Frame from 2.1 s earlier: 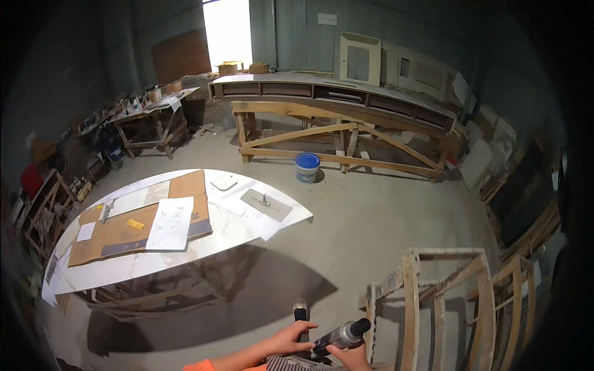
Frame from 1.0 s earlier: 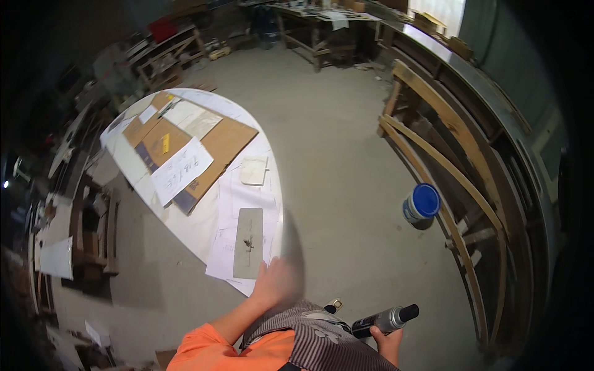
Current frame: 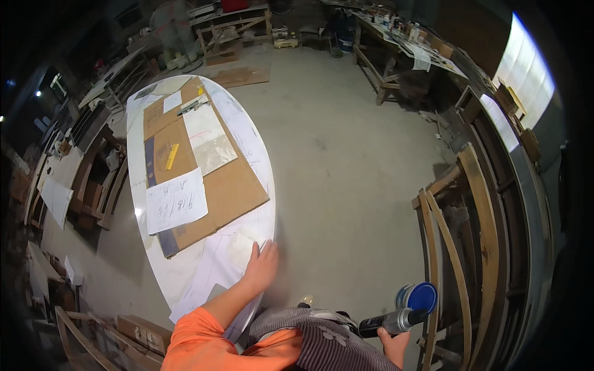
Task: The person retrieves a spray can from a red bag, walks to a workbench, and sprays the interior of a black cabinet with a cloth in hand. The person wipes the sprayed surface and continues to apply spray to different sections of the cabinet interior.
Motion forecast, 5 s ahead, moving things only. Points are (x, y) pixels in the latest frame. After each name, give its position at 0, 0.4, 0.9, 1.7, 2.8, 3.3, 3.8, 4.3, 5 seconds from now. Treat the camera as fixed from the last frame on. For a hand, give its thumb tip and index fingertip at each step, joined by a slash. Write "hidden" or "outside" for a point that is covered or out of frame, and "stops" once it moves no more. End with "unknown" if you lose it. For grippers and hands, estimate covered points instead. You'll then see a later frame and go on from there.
spray can: (385, 324) (385, 268) (391, 208) (375, 255) (358, 269) (357, 271) (357, 273) (347, 278) (344, 283)
black spray can cap: (419, 316) (405, 252) (398, 184) (377, 222) (354, 240) (356, 242) (363, 246) (353, 253) (348, 261)
left hand: (273, 267)/(275, 251) (309, 287)/(305, 286) (329, 300)/(325, 302) (274, 300)/(253, 318) (255, 334)/(232, 335) (275, 316)/(256, 309) (275, 322)/(257, 316) (266, 336)/(243, 336) (322, 315)/(322, 318)
right hand: (379, 327)/(394, 315) (380, 278)/(387, 263) (392, 220)/(389, 200) (378, 266)/(368, 241) (362, 283)/(349, 254) (361, 285)/(349, 258) (363, 286)/(352, 260) (351, 293)/(342, 263) (351, 297)/(338, 269)

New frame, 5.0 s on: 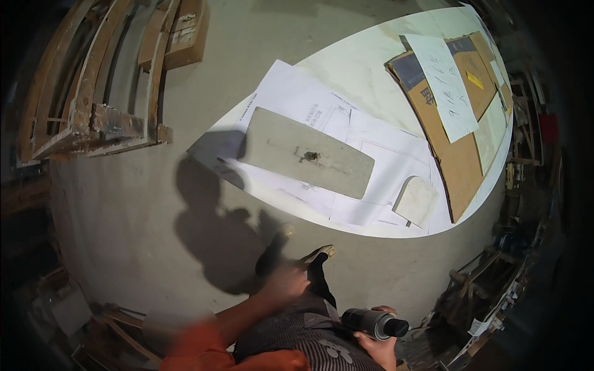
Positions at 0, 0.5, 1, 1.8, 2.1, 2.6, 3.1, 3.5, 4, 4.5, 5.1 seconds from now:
spray can: (367, 322) (364, 317) (363, 317) (356, 319) (355, 320) (353, 321) (353, 320) (355, 320) (354, 323) (357, 333) (368, 335)
black spray can cap: (396, 327) (396, 321) (395, 321) (389, 323) (387, 324) (385, 325) (386, 324) (387, 323) (385, 328) (382, 342) (388, 343)
left hand: (305, 285)/(300, 284) (297, 281)/(294, 283) (300, 275)/(291, 279) (303, 267)/(303, 260) (291, 242)/(293, 213) (303, 249)/(316, 218) (264, 223)/(269, 194) (220, 183)/(210, 155) (264, 212)/(268, 188) (320, 246)/(341, 227) (333, 241)/(358, 226)
right hand: (352, 335)/(379, 310) (349, 331)/(374, 303) (350, 332)/(374, 302) (347, 334)/(365, 304) (345, 335)/(362, 305) (344, 337)/(362, 306) (341, 333)/(363, 304) (340, 332)/(363, 302) (340, 339)/(363, 309) (340, 344)/(367, 321) (355, 345)/(377, 325)

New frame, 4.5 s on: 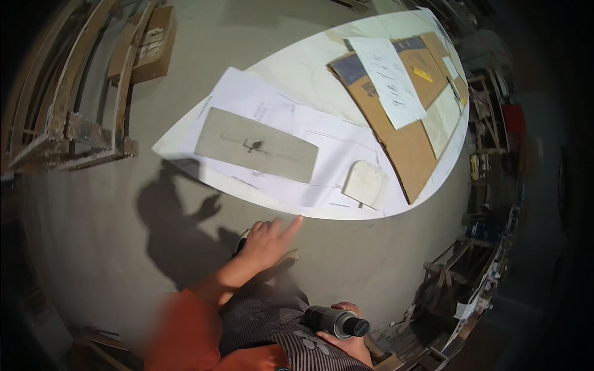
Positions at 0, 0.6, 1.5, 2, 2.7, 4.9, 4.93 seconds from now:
spray can: (329, 321) (343, 324) (321, 318) (321, 315) (322, 311) (417, 293) (418, 293)
black spray can cap: (357, 326) (366, 329) (348, 322) (347, 319) (348, 315) (424, 297) (425, 297)
left hand: (280, 239)/(297, 217) (291, 232)/(313, 214) (268, 234)/(280, 211) (288, 243)/(300, 217) (309, 248)/(331, 223) (334, 265)/(326, 264) (342, 264)/(333, 263)
right hand: (315, 334)/(338, 307) (331, 335)/(350, 313) (311, 333)/(329, 306) (310, 330)/(329, 301) (310, 325)/(331, 296) (406, 300)/(419, 287) (409, 299)/(422, 287)

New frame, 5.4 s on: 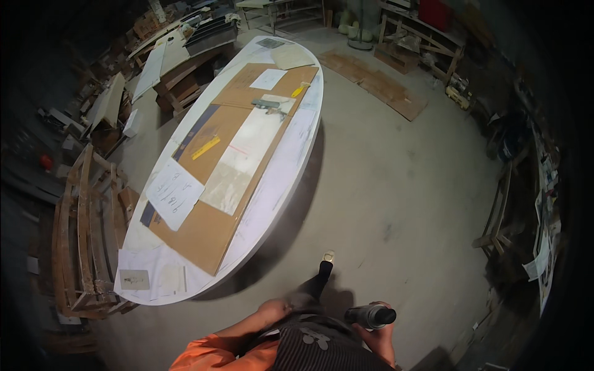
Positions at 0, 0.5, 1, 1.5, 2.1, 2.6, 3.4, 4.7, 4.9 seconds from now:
spray can: (366, 316) (410, 231) (410, 157) (370, 107) (350, 76) (367, 61) (373, 56) (339, 32) (337, 32)
black spray can cap: (385, 316) (431, 221) (418, 141) (370, 88) (348, 63) (365, 51) (377, 49) (333, 25) (331, 24)
left hand: (291, 310)/(286, 310) (336, 254)/(329, 258) (337, 256)/(335, 264) (368, 227)/(372, 232) (350, 201)/(356, 199) (356, 133)/(353, 142) (335, 96)/(330, 103) (377, 96)/(377, 100) (385, 84)/(384, 89)
right hand: (353, 328)/(372, 308) (404, 241)/(414, 221) (414, 167)/(405, 149) (373, 111)/(362, 104) (352, 73)/(343, 75) (372, 63)/(361, 59) (371, 56)/(367, 54) (344, 33)/(335, 33) (345, 32)/(337, 33)

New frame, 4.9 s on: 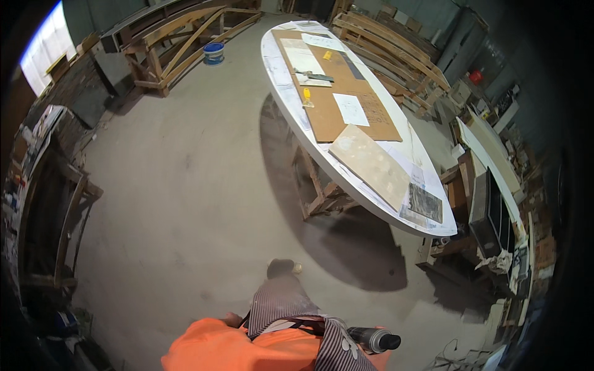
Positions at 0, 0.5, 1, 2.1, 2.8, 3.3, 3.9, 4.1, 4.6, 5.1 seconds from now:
spray can: (368, 338) (370, 349) (362, 354) (420, 344) (468, 319) (486, 306) (500, 277) (504, 270) (501, 275) (509, 277)
black spray can cap: (391, 342) (391, 352) (381, 364) (424, 352) (479, 317) (495, 299) (507, 264) (510, 251) (515, 218) (505, 258)
left hand: (237, 330)/(238, 326) (262, 304)/(265, 299) (259, 290)/(257, 287) (391, 267)/(387, 265) (458, 324)/(458, 322) (478, 315)/(478, 308) (507, 273)/(505, 271) (509, 264)/(508, 264) (516, 218)/(514, 221) (506, 254)/(506, 256)
right hand: (354, 347)/(367, 338) (359, 350)/(377, 339) (347, 361)/(371, 349) (415, 342)/(420, 343) (473, 317)/(473, 319) (491, 301)/(492, 301) (501, 278)/(498, 272) (505, 271)/(502, 266) (500, 276)/(501, 271) (512, 274)/(510, 269)

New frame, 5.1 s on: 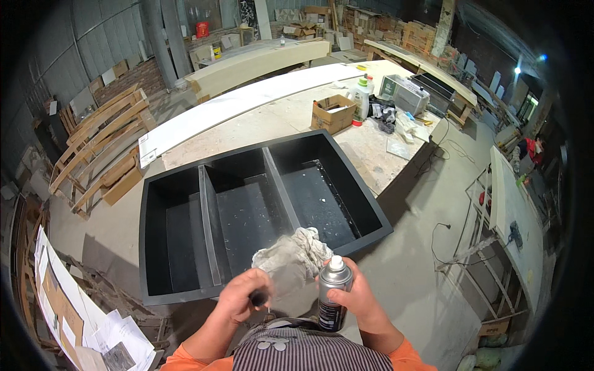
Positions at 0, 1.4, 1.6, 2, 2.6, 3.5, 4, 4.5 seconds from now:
spray can: (333, 295) (361, 272) (381, 243) (376, 240) (355, 213) (320, 221) (317, 227) (318, 233)
crumpled white cloth: (293, 260) (299, 257) (299, 257) (292, 268) (263, 280) (257, 284) stops
left hand: (261, 280)/(264, 283) (299, 274)/(290, 247) (314, 267)/(302, 232) (285, 280)/(284, 258) (257, 296)/(252, 276) (282, 292)/(270, 277) stops
right hand: (325, 293)/(328, 261) (388, 223)/(372, 216) (400, 210)/(376, 210) (400, 197)/(374, 199) (369, 178)/(348, 183) (311, 227)/(301, 204) (310, 235)/(298, 213) (316, 241)/(303, 222)

